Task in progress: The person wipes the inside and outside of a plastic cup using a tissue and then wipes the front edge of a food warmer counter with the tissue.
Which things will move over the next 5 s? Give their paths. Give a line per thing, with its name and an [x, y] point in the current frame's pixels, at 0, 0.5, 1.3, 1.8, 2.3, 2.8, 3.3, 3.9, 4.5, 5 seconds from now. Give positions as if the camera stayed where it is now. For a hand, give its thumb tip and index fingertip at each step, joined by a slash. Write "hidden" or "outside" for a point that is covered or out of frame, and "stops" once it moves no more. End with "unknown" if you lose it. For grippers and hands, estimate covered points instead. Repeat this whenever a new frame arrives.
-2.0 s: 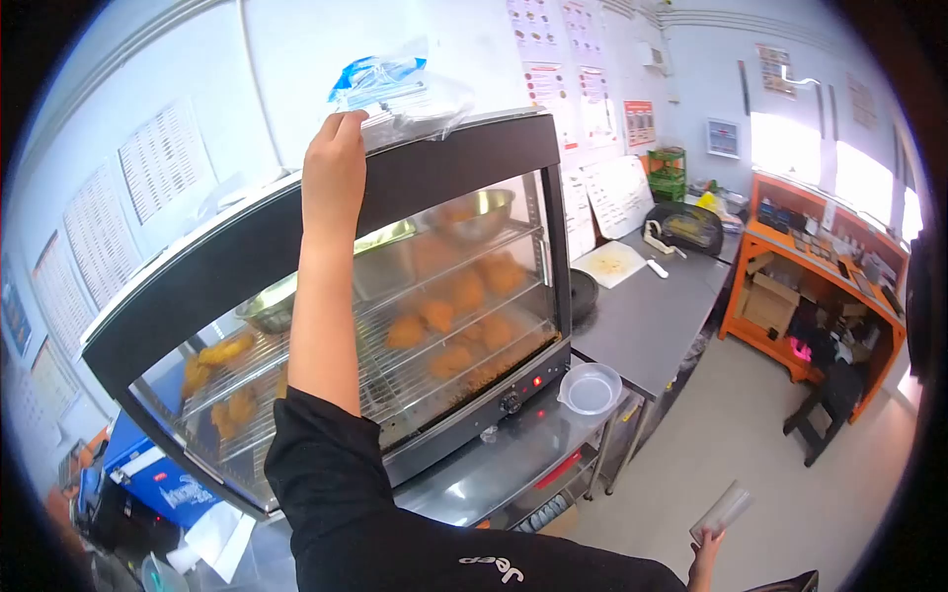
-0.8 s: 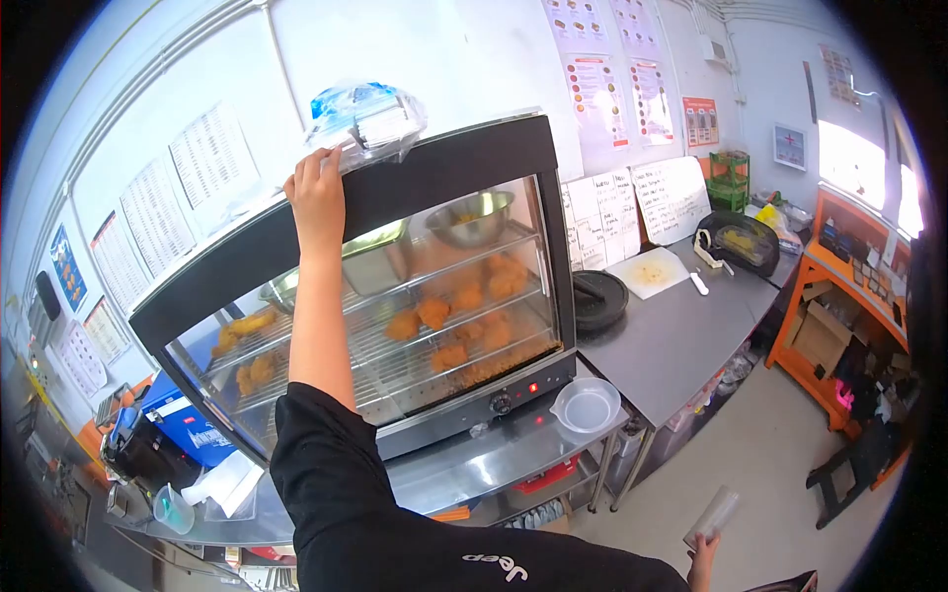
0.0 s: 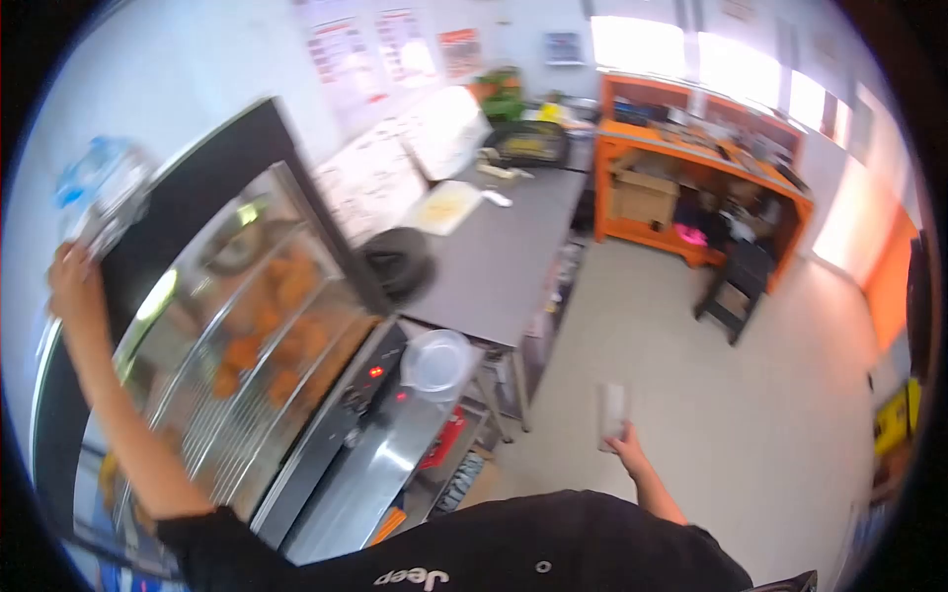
clear plastic cup: [613, 416] [616, 408] [665, 462] [792, 488] [834, 449] [862, 383] [860, 387] [853, 390] [877, 383] [873, 370]
white tissue: hidden [135, 391] [674, 465] [820, 470] [864, 413] [873, 379] [855, 367] [854, 370] [885, 389] [901, 409]
left hand: [82, 261]/[78, 241] [165, 375]/[137, 374] [683, 445]/[665, 448] [839, 438]/[818, 446] [867, 378]/[863, 401] [859, 387]/[867, 374] [866, 380]/[862, 408] [862, 383]/[850, 407] [883, 367]/[878, 404] [874, 359]/[878, 383]
right hand: [607, 436]/[618, 415] [604, 438]/[626, 407] [649, 499]/[688, 463] [790, 522]/[773, 474] [834, 488]/[821, 453] [876, 398]/[891, 389] [863, 385]/[857, 381] [864, 397]/[858, 381] unknown

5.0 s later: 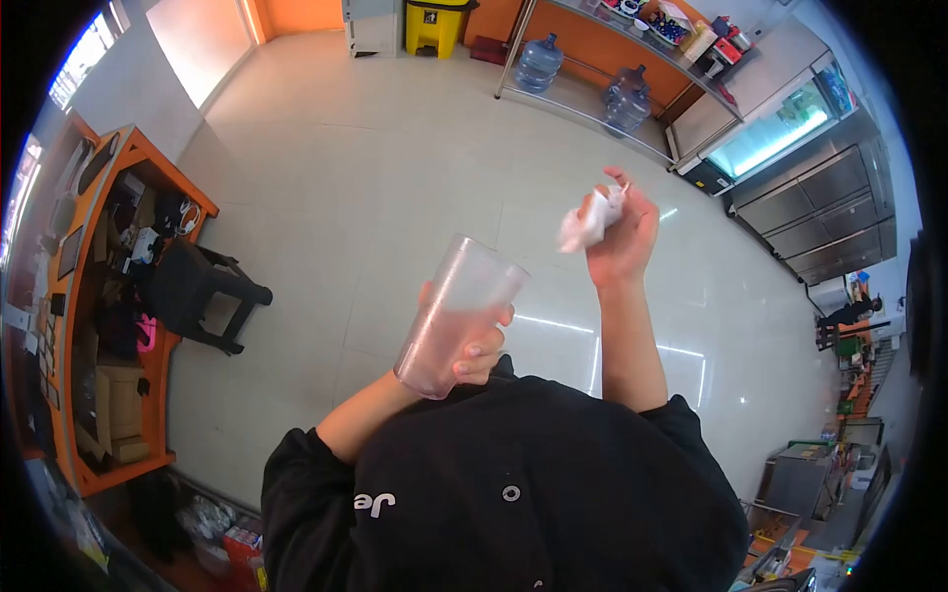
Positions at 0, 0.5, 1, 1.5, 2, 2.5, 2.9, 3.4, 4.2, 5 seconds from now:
clear plastic cup: [459, 317] [462, 328] [403, 326] [441, 266] [514, 236] [593, 226] [618, 212] [584, 198] [581, 219] [481, 258]
white tissue: [591, 218] [487, 316] [606, 278] [459, 275] [527, 277] [615, 227] [658, 173] [590, 262] [613, 244] [524, 256]
left hand: [422, 273]/[504, 319] [429, 281]/[514, 326] [389, 272]/[456, 320] [401, 257]/[446, 237] [469, 218]/[525, 212] [572, 208]/[589, 199] [617, 196]/[586, 172] [561, 171]/[557, 170] [581, 226]/[553, 185] [480, 270]/[434, 222]
right hand: [634, 188]/[611, 179] [517, 307]/[476, 291] [629, 268]/[623, 233] [480, 324]/[461, 308] [553, 302]/[555, 280] [631, 224]/[637, 217] [650, 209]/[662, 177] [605, 276]/[598, 264] [613, 247]/[612, 216] [495, 297]/[478, 233]

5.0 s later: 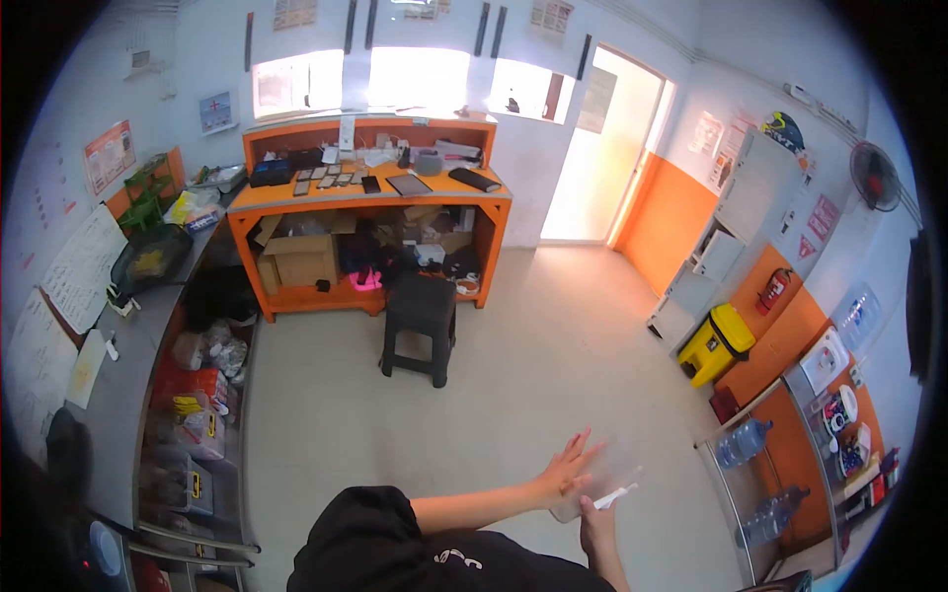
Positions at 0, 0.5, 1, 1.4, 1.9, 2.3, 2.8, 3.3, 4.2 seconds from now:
clear plastic cup: [595, 477] [468, 481] [294, 567] [189, 540] [160, 567] [175, 554] [182, 565] [159, 558] [130, 567]
white tissue: [613, 497] [493, 474] [300, 557] [199, 542] [162, 563] [183, 556] [191, 563] [168, 550] [140, 565]
left hand: [590, 479]/[597, 440] outside outside unknown
right hand: [581, 496]/[607, 468] [464, 497]/[462, 473] [295, 587]/[275, 535] [194, 567]/[192, 520] [166, 588]/[147, 539] [177, 579]/[181, 533] [185, 587]/[185, 540] [160, 572]/[156, 537] outside/[124, 522]

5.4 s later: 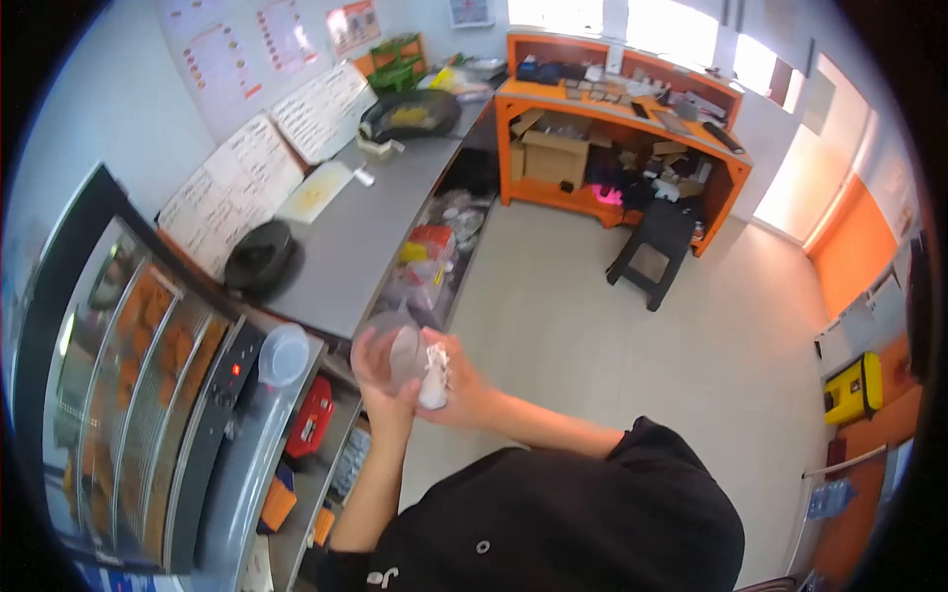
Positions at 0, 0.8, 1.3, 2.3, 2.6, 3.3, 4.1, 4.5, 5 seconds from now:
clear plastic cup: [394, 357] [394, 356] [437, 365] [462, 379] [432, 381] [293, 475] [299, 489] [325, 532] [283, 532]
white tissue: [434, 376] [481, 374] [525, 387] [500, 327] [471, 304] [320, 468] [307, 459] [302, 455] [290, 511]
white tissue: [403, 355] [448, 370] [480, 380] [513, 344] [486, 331] [320, 468] hidden hidden [293, 509]
left hand: [408, 377]/[365, 326] [339, 338]/[377, 313] [389, 332]/[420, 317] [436, 347]/[439, 337] [454, 389]/[413, 340] [317, 485]/[292, 438] [299, 481]/[290, 454] [306, 525]/[296, 517] [300, 525]/[259, 532]
right hand: [418, 404]/[430, 324] [469, 381]/[457, 360] [503, 385]/[494, 366] [491, 350]/[499, 327] [481, 317]/[482, 300] [326, 469]/[324, 471] [307, 479]/[306, 488] [287, 451]/[293, 460] [286, 511]/[281, 515]

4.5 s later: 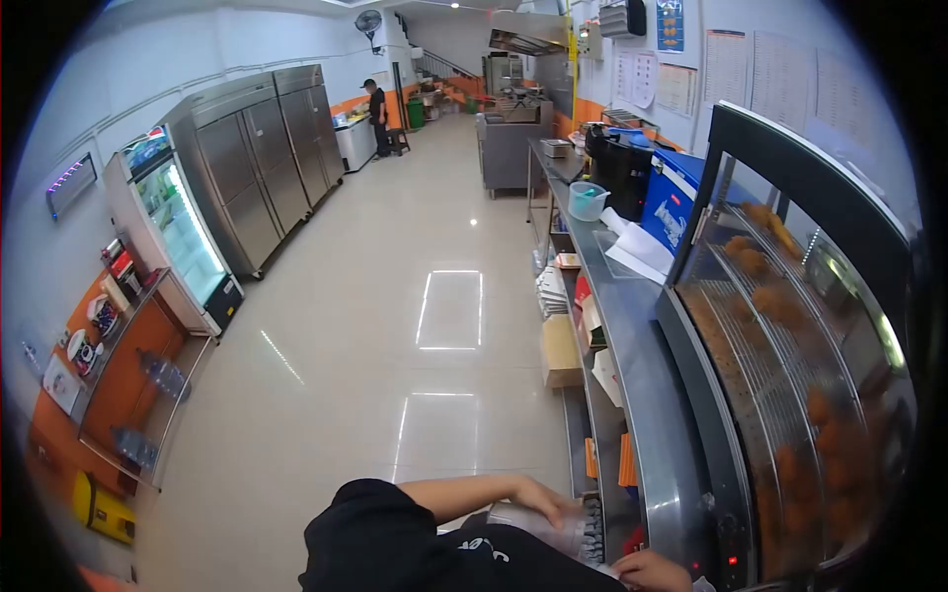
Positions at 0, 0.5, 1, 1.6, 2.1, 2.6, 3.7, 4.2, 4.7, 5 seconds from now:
clear plastic cup: [536, 530] [574, 508] [549, 498] [538, 459] [541, 469] [532, 467] [563, 436] [495, 390] [523, 369] [548, 418]
white tissue: [604, 574] [592, 512] [630, 495] [684, 511] stops
white tissue: hidden [589, 516] [630, 495] [684, 511] stops
white tissue: hidden hidden hidden hidden hidden hidden [590, 460] [531, 392] [549, 409] [533, 436]
left hand: [553, 532]/[580, 515] [559, 530]/[599, 485] [555, 498]/[592, 474] [545, 426]/[568, 457] [553, 433]/[576, 466] [540, 429]/[567, 462] [560, 469]/[599, 416] [457, 371]/[476, 353] [490, 369]/[512, 329] [516, 411]/[564, 377]
right hand: [618, 573]/[608, 570] [591, 515]/[597, 503] [640, 495]/[646, 477] [735, 500]/[747, 476] unknown

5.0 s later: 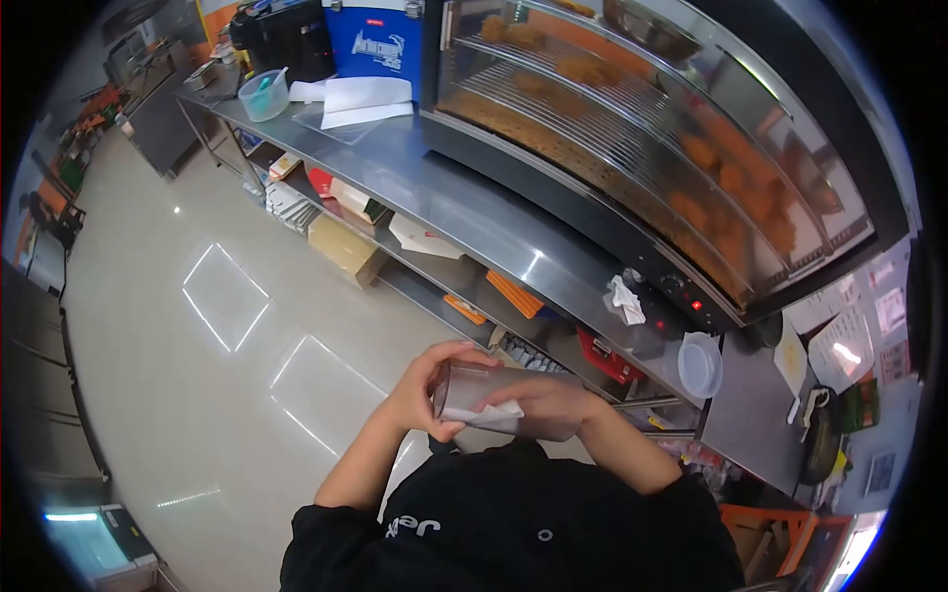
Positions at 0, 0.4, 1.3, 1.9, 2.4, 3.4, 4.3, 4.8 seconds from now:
clear plastic cup: [507, 401] [462, 414] [369, 361] [430, 372] [380, 393] [339, 367] [378, 406] [321, 341]
white tissue: [489, 413] [438, 424] [462, 356] [425, 375] [510, 420] [471, 365] [424, 408] [410, 337]
left hand: [463, 426]/[467, 339] [417, 442]/[402, 372] [324, 384]/[312, 318] [380, 391]/[366, 294] [342, 449]/[311, 322] [273, 392]/[256, 295] [326, 429]/[296, 317] [255, 362]/[284, 330]
right hand: [504, 415]/[480, 399] [475, 405]/[427, 404] [482, 352]/[478, 333] [440, 362]/[411, 356] [523, 399]/[505, 397] [492, 361]/[472, 353] [453, 385]/[424, 390] [439, 340]/[409, 326]

